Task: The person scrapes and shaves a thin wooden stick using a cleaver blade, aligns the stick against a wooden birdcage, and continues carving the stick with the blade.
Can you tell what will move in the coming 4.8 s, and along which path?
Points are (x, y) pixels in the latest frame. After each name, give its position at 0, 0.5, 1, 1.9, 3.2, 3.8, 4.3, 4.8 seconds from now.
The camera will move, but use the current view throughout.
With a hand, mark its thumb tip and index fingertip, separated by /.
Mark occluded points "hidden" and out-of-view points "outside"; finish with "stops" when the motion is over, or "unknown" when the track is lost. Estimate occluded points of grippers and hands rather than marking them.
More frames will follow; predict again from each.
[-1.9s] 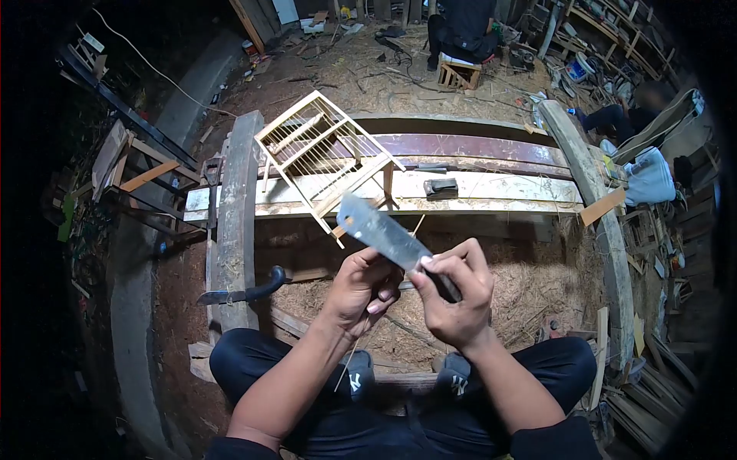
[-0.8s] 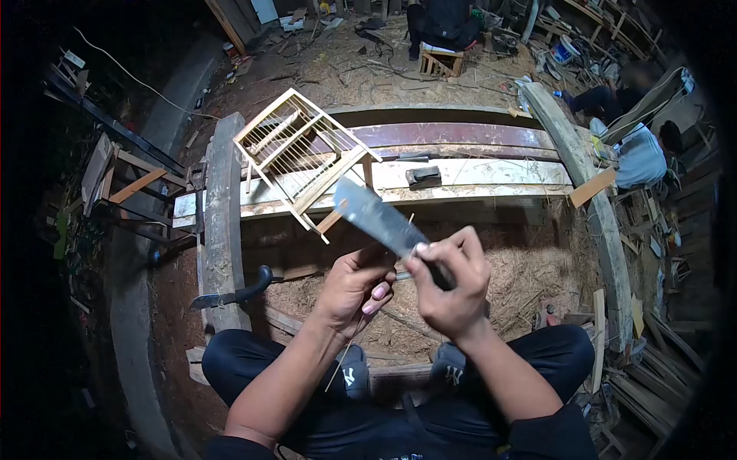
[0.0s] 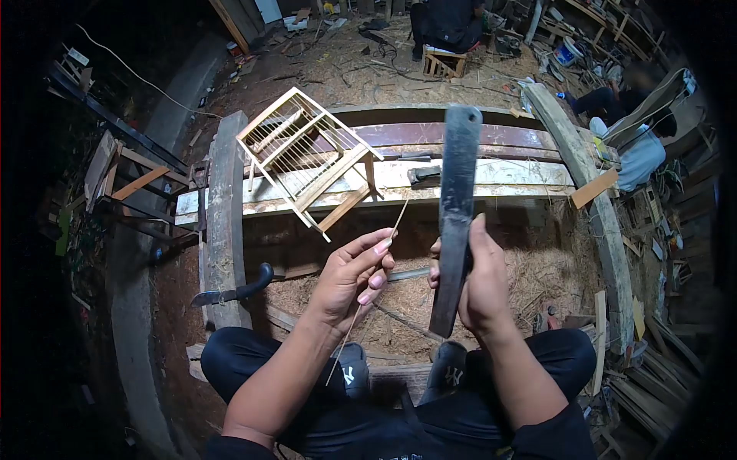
metal cleaver with dark handle: (456, 219) (383, 233) (383, 227) (430, 189) (407, 219) (478, 198) (503, 197) (432, 231)
thin wooden stick: (368, 287) (366, 286) (365, 290) (365, 285) (364, 292) (375, 291) (409, 272) (396, 264)
left hand: (381, 245)/(393, 232) (377, 245)/(390, 238) (379, 254)/(389, 248) (385, 242)/(395, 232) (385, 250)/(393, 247) (397, 251)/(408, 240) (414, 260)/(423, 250) (402, 249)/(411, 237)
right hand: (481, 220)/(444, 238) (400, 272)/(425, 257) (403, 262)/(432, 256) (442, 229)/(461, 237) (419, 251)/(447, 249) (449, 212)/(445, 221) (462, 206)/(460, 214) (432, 244)/(430, 260)

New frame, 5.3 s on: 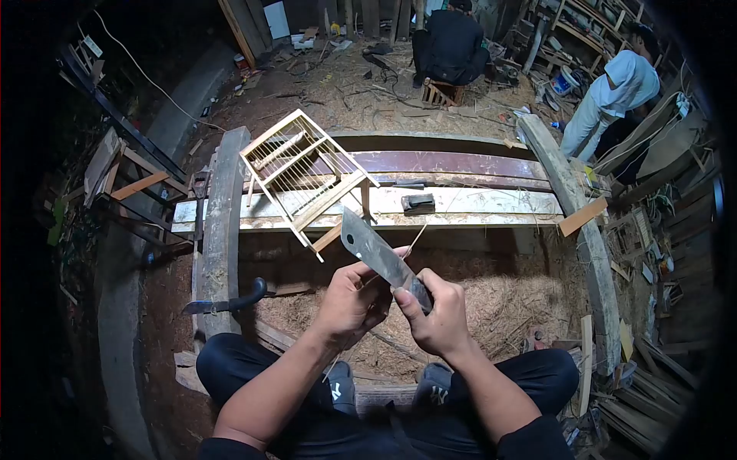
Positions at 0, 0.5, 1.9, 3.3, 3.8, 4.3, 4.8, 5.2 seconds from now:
metal cleaver with dark handle: (389, 264) (395, 259) (473, 222) (409, 249) (502, 219) (512, 216) (498, 231) (440, 259)
thin wooden stick: (375, 293) (375, 296) (384, 290) (389, 283) (404, 271) (428, 273) (404, 284) (375, 294)
left hand: (393, 273)/(404, 251) (391, 274)/(402, 256) (400, 273)/(412, 260) (404, 268)/(416, 251) (405, 271)/(419, 253) (421, 281)/(433, 266) (417, 273)/(424, 261) (405, 256)/(409, 244)
right hand: (393, 292)/(417, 298) (399, 287)/(425, 295) (459, 230)/(441, 243) (415, 277)/(433, 282) (512, 210)/(474, 234) (476, 219)/(474, 221) (455, 234)/(457, 233) (412, 270)/(431, 231)

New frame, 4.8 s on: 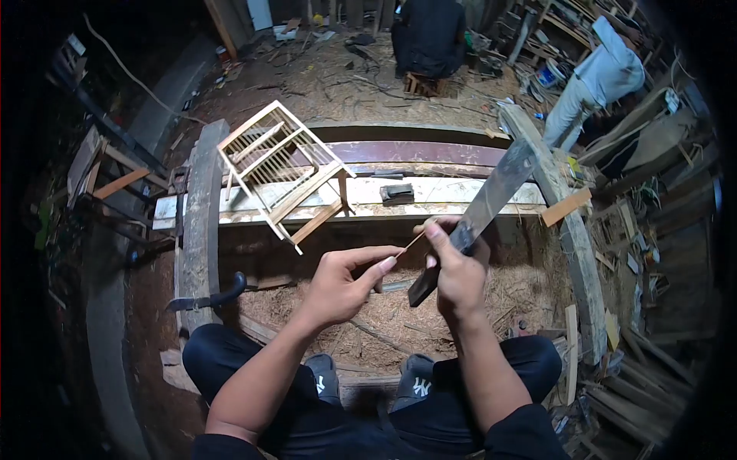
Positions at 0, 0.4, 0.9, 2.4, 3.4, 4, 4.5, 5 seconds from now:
metal cleaver with dark handle: (474, 221) (413, 250) (368, 246) (370, 241) (370, 237) (372, 241) (371, 242) (460, 224)
thin wooden stick: (378, 276) (348, 286) (343, 298) (349, 303) (350, 306) (349, 309) (348, 312) (347, 317)
left hand: (391, 265)/(399, 252) (377, 247)/(382, 235) (368, 266)/(376, 252) (372, 256)/(382, 250) (370, 262)/(383, 252) (371, 266)/(381, 263) (366, 272)/(376, 265) (380, 259)/(388, 250)
right hand: (429, 225)/(431, 223) (384, 261)/(405, 222) (370, 271)/(398, 253) (373, 266)/(399, 258) (371, 263)/(398, 257) (372, 265)/(400, 259) (372, 268)/(399, 261) (450, 216)/(437, 222)

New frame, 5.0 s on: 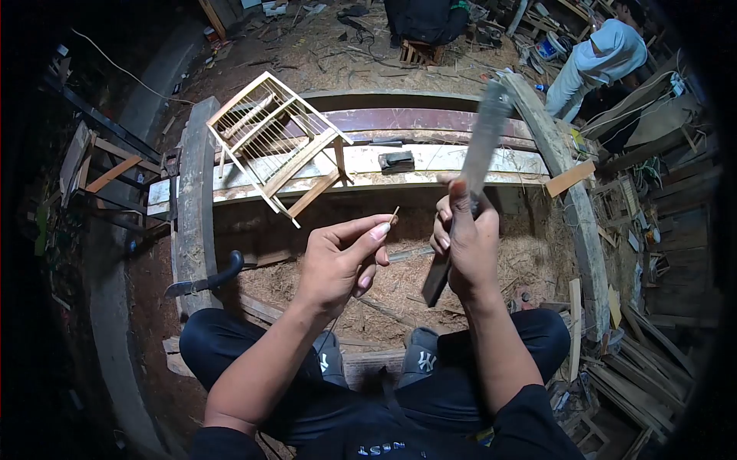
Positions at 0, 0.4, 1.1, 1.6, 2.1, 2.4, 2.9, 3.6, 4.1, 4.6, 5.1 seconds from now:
metal cleaver with dark handle: (470, 190) (452, 198) (506, 191) (538, 189) (432, 192) (379, 227) (375, 229) (384, 215) (387, 211) (384, 215) (374, 220)
thin wooden stick: (349, 293) (354, 297) (400, 255) (436, 226) (400, 218) (391, 213) (388, 212) (382, 222) (385, 220) (385, 219) (383, 214)
left hand: (383, 228)/(391, 219) (388, 231)/(399, 226) (403, 251)/(410, 242) (400, 256)/(407, 251) (383, 238)/(391, 228) (373, 242)/(381, 227) (370, 240)/(380, 226) (367, 236)/(378, 225) (371, 241)/(382, 234) (369, 235)/(380, 229) (366, 239)/(376, 228)
right hand: (459, 180)/(443, 188) (418, 204)/(409, 215) (477, 180)/(470, 183) (530, 168)/(514, 173) (436, 217)/(439, 209) (388, 258)/(408, 247) (385, 259)/(406, 254) (389, 241)/(410, 240) (395, 238)/(412, 240) (389, 240)/(411, 242) (383, 250)/(405, 252)

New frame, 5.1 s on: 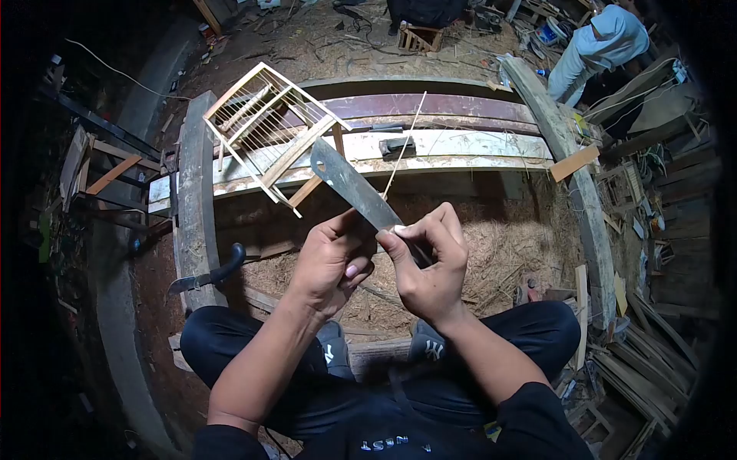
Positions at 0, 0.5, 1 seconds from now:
metal cleaver with dark handle: (373, 206) (382, 201) (476, 176)
thin wooden stick: (382, 199) (383, 206) (404, 204)
left hand: (365, 225)/(376, 214) (369, 226)/(380, 216) (382, 233)/(393, 214)
right hand: (383, 237)/(407, 238) (391, 229)/(413, 233) (479, 150)/(465, 167)

